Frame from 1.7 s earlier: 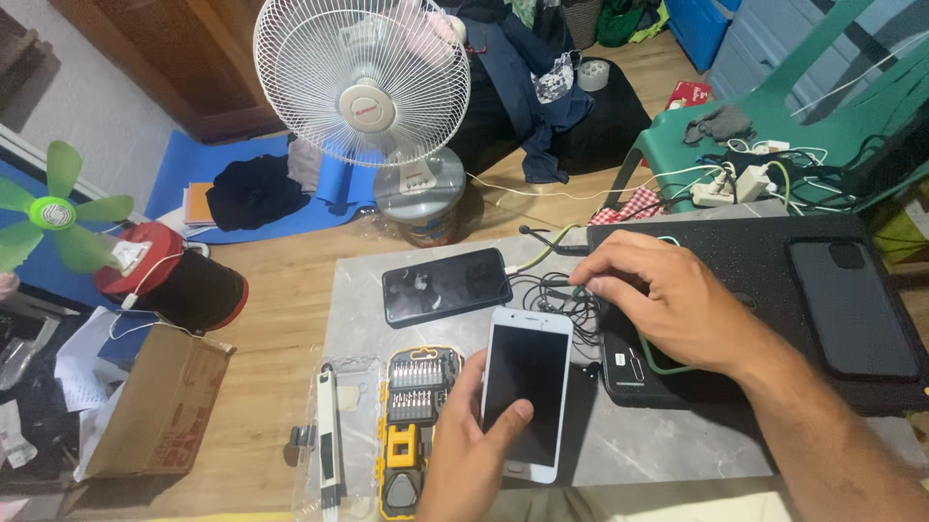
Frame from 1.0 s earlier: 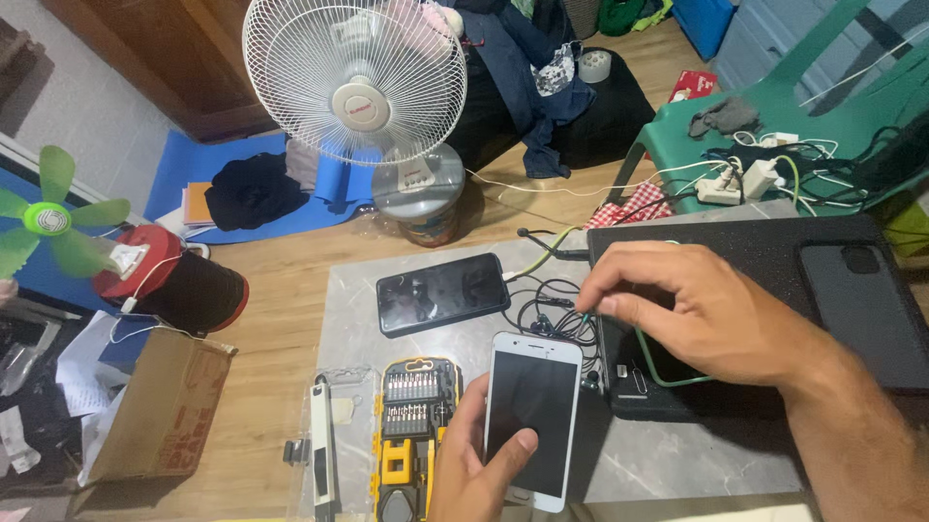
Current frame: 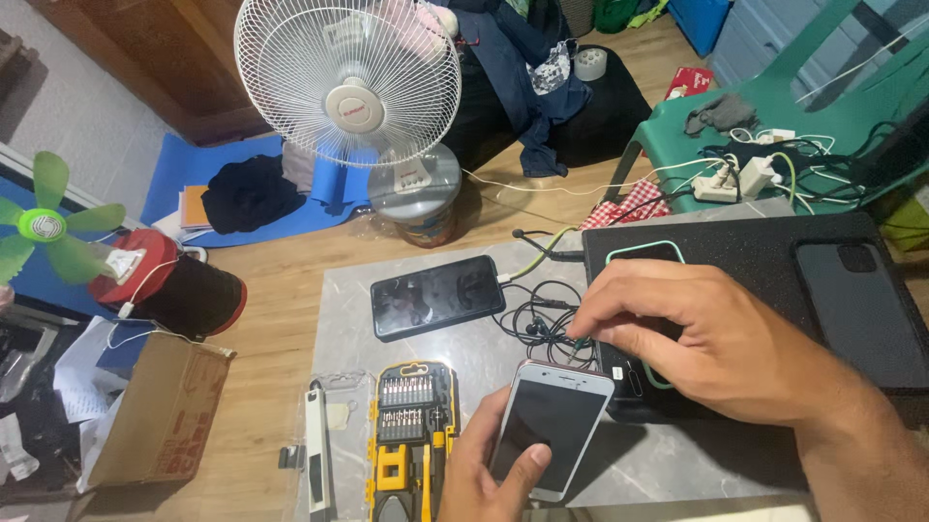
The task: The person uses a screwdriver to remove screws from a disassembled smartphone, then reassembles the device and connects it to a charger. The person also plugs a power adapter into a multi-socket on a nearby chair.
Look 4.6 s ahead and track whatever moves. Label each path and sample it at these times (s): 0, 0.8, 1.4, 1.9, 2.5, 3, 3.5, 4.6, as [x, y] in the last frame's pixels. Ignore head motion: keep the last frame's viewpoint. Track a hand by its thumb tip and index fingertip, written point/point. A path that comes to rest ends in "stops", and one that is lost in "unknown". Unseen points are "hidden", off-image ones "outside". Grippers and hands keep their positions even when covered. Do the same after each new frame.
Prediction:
white smartphone: [549, 431] [506, 364] [559, 431] [537, 417] [482, 334] [482, 339] [485, 341] [449, 346]
black wired earphones with teal plug: [549, 323] [557, 327] [549, 331] [552, 325] [568, 328] [568, 329] [569, 326] [564, 334]
left hand: [545, 451]/[531, 387] [500, 376]/[494, 337] [544, 441]/[544, 392] [527, 426]/[525, 385] [468, 333]/[463, 316] [471, 335]/[469, 322] [480, 343]/[470, 326] [458, 356]/[437, 330]
right hand: [601, 339]/[583, 331] [606, 375]/[591, 361] [611, 350]/[590, 336] [619, 338]/[605, 322] [579, 408]/[590, 402] [561, 429]/[577, 423] [565, 425]/[582, 424] [547, 422]/[548, 385]

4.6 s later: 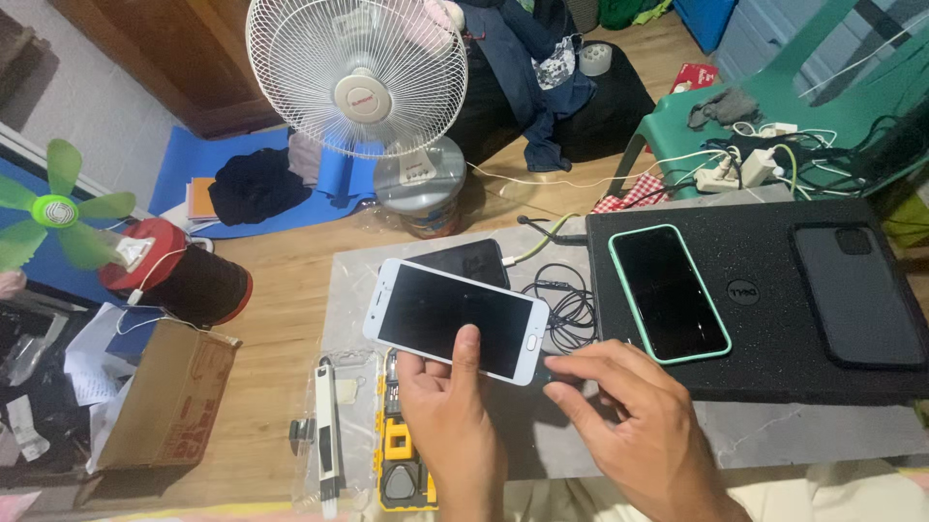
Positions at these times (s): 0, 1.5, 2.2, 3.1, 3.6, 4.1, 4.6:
white smartphone: [456, 322] [440, 332] [502, 371] [513, 378] [521, 382] [526, 390] [527, 399]
metal SIM ejector pin: [632, 351] [632, 351] hidden hidden [580, 338] [571, 336] [576, 328]
left hand: [465, 330]/[444, 308] [448, 343]/[429, 320] [491, 373]/[481, 325] [500, 379]/[490, 331] [503, 385]/[500, 339] [509, 389]/[513, 346] [512, 389]/[527, 351]
right hand: [550, 394]/[552, 359] [524, 435]/[523, 415] [631, 366]/[638, 346] [615, 353]/[629, 343] [598, 344]/[589, 335] [591, 338]/[580, 334] [599, 339]/[589, 328]

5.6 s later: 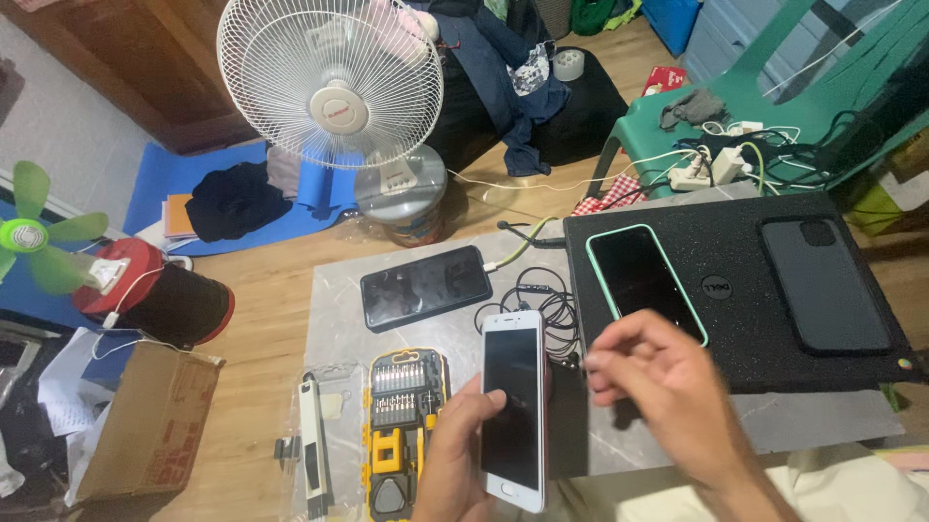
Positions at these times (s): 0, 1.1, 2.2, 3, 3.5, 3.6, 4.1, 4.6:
white smartphone: [514, 410] [529, 396] [534, 396] [518, 393] [506, 388] [507, 387] [518, 384] [521, 384]
metal SIM ejector pin: [584, 358] [609, 375] [610, 373] [609, 373] [598, 362] stops
small white SIM card: hidden hidden hidden hidden hidden hidden [618, 332] [596, 338]
left hand: [498, 399]/[526, 363] [518, 385]/[531, 364] [520, 384]/[535, 366] [505, 381]/[518, 359] [494, 378]/[504, 358] [495, 377]/[506, 359] [513, 375]/[501, 345] [517, 375]/[504, 346]
right hand: [595, 357]/[589, 351] [620, 407]/[619, 380] [624, 407]/[625, 384] [620, 399]/[620, 364] [619, 385]/[600, 353] [616, 372]/[612, 342] [615, 338]/[617, 319] [594, 343]/[602, 335]

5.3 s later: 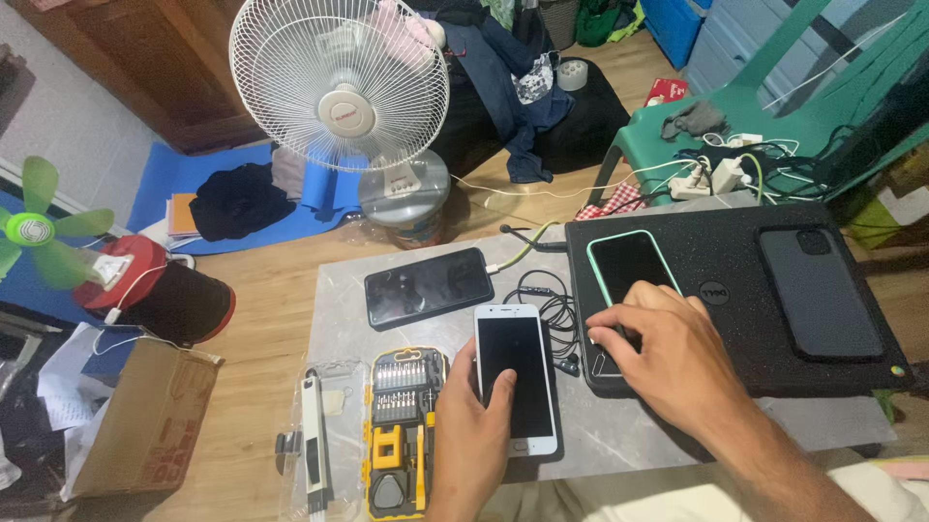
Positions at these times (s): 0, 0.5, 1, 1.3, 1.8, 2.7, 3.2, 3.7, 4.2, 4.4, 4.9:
white smartphone: [515, 380] [517, 370] [522, 365] [523, 368] [535, 376] stops
left hand: [510, 374]/[489, 335] [510, 359]/[478, 322] [514, 357]/[479, 311] [517, 366]/[475, 325] [532, 385]/[489, 327] [520, 379]/[471, 327] [515, 377]/[472, 317] [513, 387]/[467, 323] [517, 401]/[472, 334] [525, 403]/[478, 336] [546, 401]/[502, 336]
right hand: [596, 336]/[596, 333] [622, 371]/[634, 350] [630, 374]/[639, 354] [641, 360]/[657, 327] [622, 356]/[661, 284] [626, 359]/[675, 292] [646, 353]/[652, 319] [640, 369]/[652, 366] [626, 399]/[657, 405] [622, 402]/[664, 410] [652, 374]/[662, 369]

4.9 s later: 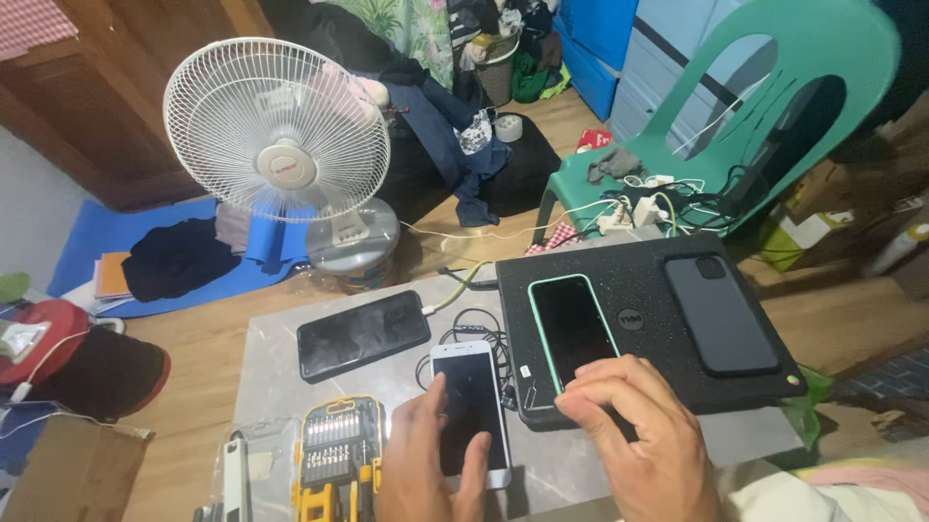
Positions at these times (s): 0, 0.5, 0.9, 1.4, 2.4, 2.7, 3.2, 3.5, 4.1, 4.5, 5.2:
white charger adapter with green cable: [646, 212] [646, 212] [646, 212] [646, 212] [646, 212] [646, 212] [646, 212] [646, 212] [646, 212] [616, 211] [611, 226]
white multi-socket power strip: [617, 223] [617, 223] [617, 223] [617, 223] [617, 223] [617, 223] [617, 223] [617, 223] [617, 223] [602, 214] [599, 215]
left hand: [481, 440]/[437, 378] [504, 431]/[470, 349] [536, 355]/[511, 282] [560, 320]/[555, 289] [581, 337]/[574, 295] [576, 328]/[566, 290] [577, 311]/[566, 294] [559, 317]/[548, 306] [562, 293]/[558, 279] stops
right hand: [569, 406]/[579, 401] [567, 390]/[573, 348] [584, 350]/[589, 294] [605, 312]/[596, 276] [597, 301]/[606, 259] [618, 308]/[627, 268] [632, 285]/[644, 260] [618, 275]/[632, 248] [605, 264]/[613, 236] [598, 268]/[603, 245] [604, 281]/[601, 252]

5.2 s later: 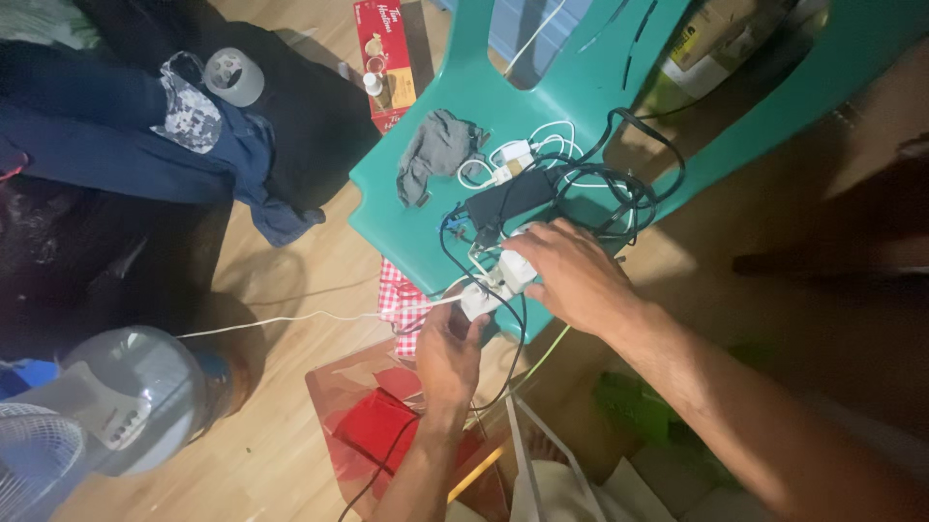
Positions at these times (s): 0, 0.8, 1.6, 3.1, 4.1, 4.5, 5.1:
white charger adapter with green cable: [517, 268] [518, 272] [519, 268] [530, 260] [556, 249] stops
white multi-socket power strip: [486, 294] [482, 291] [483, 286] [492, 282] [501, 278] [482, 291] [465, 295]
left hand: [485, 318]/[458, 287] [491, 317]/[469, 286] [492, 319]/[470, 289] [495, 319]/[472, 287] [498, 316]/[474, 288] [493, 318]/[477, 305] [491, 314]/[475, 315]
right hand: [534, 291]/[510, 245] [522, 296]/[509, 247] [523, 291]/[513, 249] [530, 278]/[522, 237] [564, 269]/[556, 219] [492, 315]/[477, 269] [495, 300]/[490, 281]

